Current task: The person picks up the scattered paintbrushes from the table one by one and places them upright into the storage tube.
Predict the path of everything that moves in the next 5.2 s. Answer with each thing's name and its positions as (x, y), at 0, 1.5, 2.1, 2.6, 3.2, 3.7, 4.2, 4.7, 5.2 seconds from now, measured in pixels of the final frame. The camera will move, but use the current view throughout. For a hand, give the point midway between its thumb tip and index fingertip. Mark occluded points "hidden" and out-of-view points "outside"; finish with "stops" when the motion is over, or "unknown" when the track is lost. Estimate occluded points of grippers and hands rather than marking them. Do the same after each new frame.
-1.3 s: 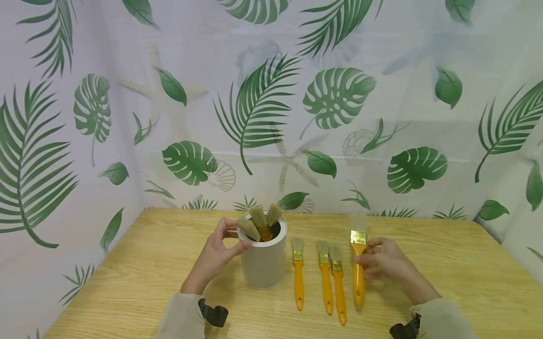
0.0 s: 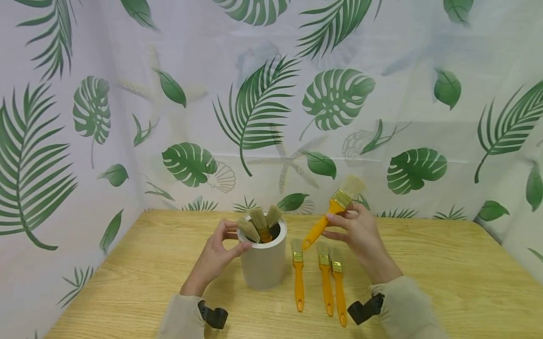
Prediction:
wide paintbrush with orange handle: (334, 211) (272, 218) stops
narrow paintbrush with orange handle: (339, 285) (339, 285) (339, 285) (339, 285) (339, 285) (342, 287) (345, 274) (346, 258) (345, 241)
right hand: (335, 206) (320, 210) (349, 233) (349, 253) (345, 269) (345, 276) (348, 259) (350, 246) (348, 232)

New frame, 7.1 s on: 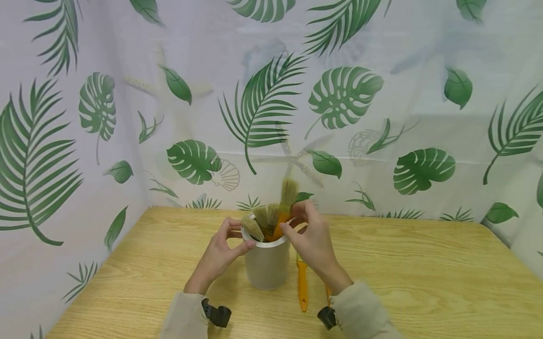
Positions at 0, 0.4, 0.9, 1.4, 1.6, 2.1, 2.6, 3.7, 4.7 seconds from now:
narrow paintbrush with orange handle: (327, 292) (327, 292) (327, 292) (327, 292) (327, 292) (329, 279) (334, 276) (339, 244) (329, 212)
right hand: (293, 214) (315, 214) (340, 232) (340, 252) (338, 259) (333, 273) (336, 269) (341, 236) (334, 209)

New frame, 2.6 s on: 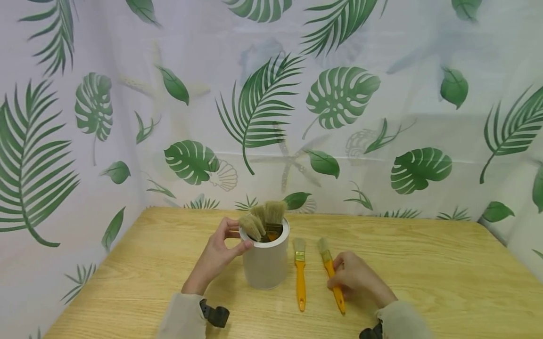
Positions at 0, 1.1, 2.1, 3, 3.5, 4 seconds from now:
narrow paintbrush with orange handle: (332, 276) (336, 244) (327, 212) (293, 202) (264, 230) (264, 230)
right hand: (334, 269) (338, 236) (331, 208) (297, 204) (298, 214) (321, 225)

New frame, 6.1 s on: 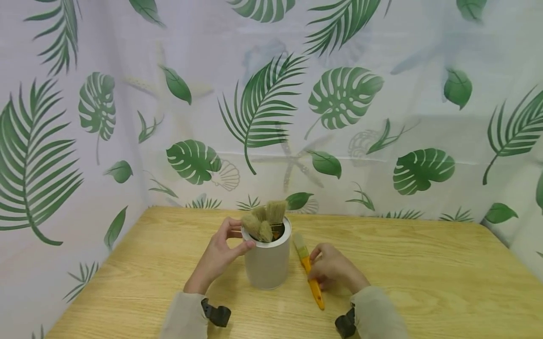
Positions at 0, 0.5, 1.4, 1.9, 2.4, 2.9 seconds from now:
narrow paintbrush with orange handle: (310, 271) (316, 259) (325, 227) (327, 208) (304, 198) (279, 212)
right hand: (315, 261) (322, 247) (329, 220) (328, 206) (309, 200) (289, 214)

